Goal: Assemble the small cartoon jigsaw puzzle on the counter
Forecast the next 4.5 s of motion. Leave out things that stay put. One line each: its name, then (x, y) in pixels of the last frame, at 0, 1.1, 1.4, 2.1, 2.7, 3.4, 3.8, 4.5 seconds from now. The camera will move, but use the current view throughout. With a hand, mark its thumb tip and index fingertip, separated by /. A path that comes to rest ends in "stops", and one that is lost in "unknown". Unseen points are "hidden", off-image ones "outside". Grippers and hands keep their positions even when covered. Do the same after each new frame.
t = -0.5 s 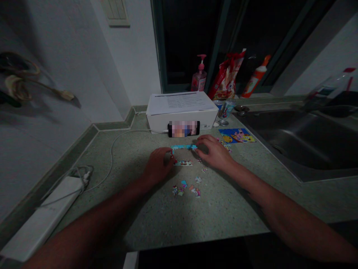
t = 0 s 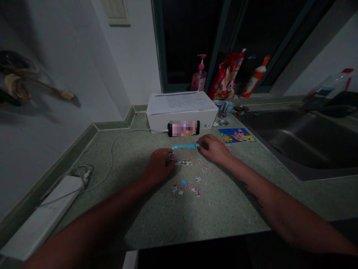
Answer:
right hand: (199, 147)/(198, 145) (198, 147)/(196, 144) (198, 147)/(196, 145) (201, 146)/(198, 146) (201, 146)/(198, 146) (203, 145)/(199, 145) (208, 144)/(203, 145) (205, 154)/(200, 156)

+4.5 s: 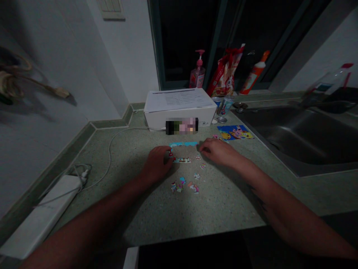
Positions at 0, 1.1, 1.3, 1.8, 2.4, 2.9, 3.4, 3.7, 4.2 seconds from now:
blue and pink puzzle piece: (182, 179) (182, 179) (182, 179) (182, 179) (182, 179) (180, 179) (179, 178) (178, 174) (179, 162)
left hand: (171, 158)/(173, 151) (171, 158)/(172, 150) (171, 158)/(172, 151) (170, 158)/(172, 150) (170, 158)/(172, 151) (172, 159)/(177, 154) (172, 159)/(177, 155) (174, 160)/(178, 157) (177, 164)/(179, 161)
right hand: (204, 151)/(199, 153) (202, 156)/(198, 159) (202, 157)/(199, 160) (186, 182)/(182, 180) (187, 182)/(183, 180) (188, 176)/(185, 175) (182, 181)/(178, 179) (181, 176)/(180, 178) (182, 162)/(178, 163)

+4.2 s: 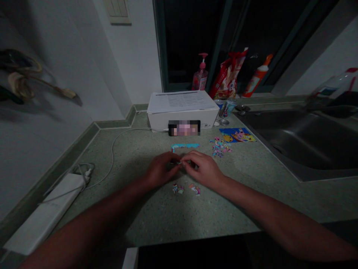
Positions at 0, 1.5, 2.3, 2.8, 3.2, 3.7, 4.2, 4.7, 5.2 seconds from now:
blue and pink puzzle piece: (181, 163) (181, 164) (182, 160) (181, 161) (181, 160) (187, 153) (201, 145) stops
left hand: (179, 166)/(181, 162) (177, 163)/(179, 164) (178, 163)/(181, 158) (178, 163)/(180, 160) (179, 163)/(180, 160) (176, 160)/(179, 155) stops
right hand: (184, 163)/(180, 164) (182, 165)/(182, 163) (184, 163)/(183, 159) (184, 164)/(182, 159) (184, 165)/(180, 160) (189, 156)/(187, 152) (202, 147)/(200, 145) stops

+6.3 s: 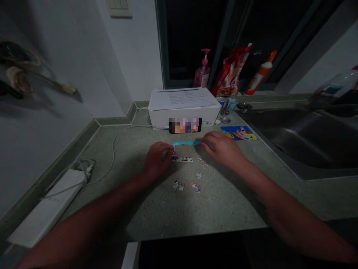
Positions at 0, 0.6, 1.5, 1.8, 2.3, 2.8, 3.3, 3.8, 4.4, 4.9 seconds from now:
right hand: (204, 144)/(200, 144) (179, 192)/(182, 188) (213, 153)/(208, 156) (210, 163)/(206, 165) (208, 170)/(203, 175) (202, 189)/(198, 188) (204, 167)/(202, 171) (208, 160)/(205, 162) stops

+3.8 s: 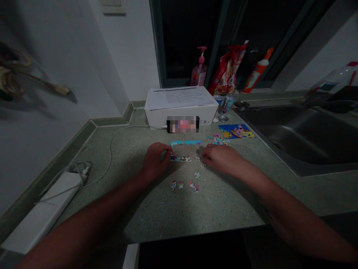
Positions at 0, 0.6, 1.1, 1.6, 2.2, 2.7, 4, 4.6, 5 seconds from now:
right hand: (206, 158)/(204, 161) (207, 157)/(202, 160) (207, 159)/(203, 162) (206, 161)/(203, 165) (197, 165)/(195, 169) (196, 157)/(194, 159) (209, 153)/(205, 156) (167, 192)/(162, 184) (173, 175)/(168, 169)

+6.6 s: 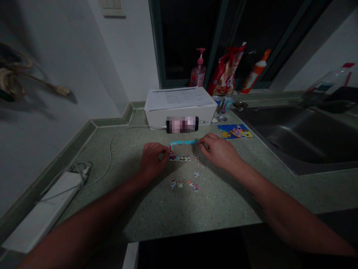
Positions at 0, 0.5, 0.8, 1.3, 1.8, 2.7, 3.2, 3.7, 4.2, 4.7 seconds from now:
pink and white puzzle piece: (191, 185) (191, 185) (191, 185) (191, 185) (191, 185) (191, 182) (192, 180) (191, 182) (190, 181) (197, 163)
right hand: (201, 144)/(198, 146) (196, 169)/(193, 174) (197, 179)/(194, 182) (194, 172)/(191, 177) (200, 166)/(198, 170) (194, 184)/(190, 183) (196, 181)/(191, 181) (197, 182)/(195, 181) (196, 181)/(192, 183) (200, 162)/(198, 163)

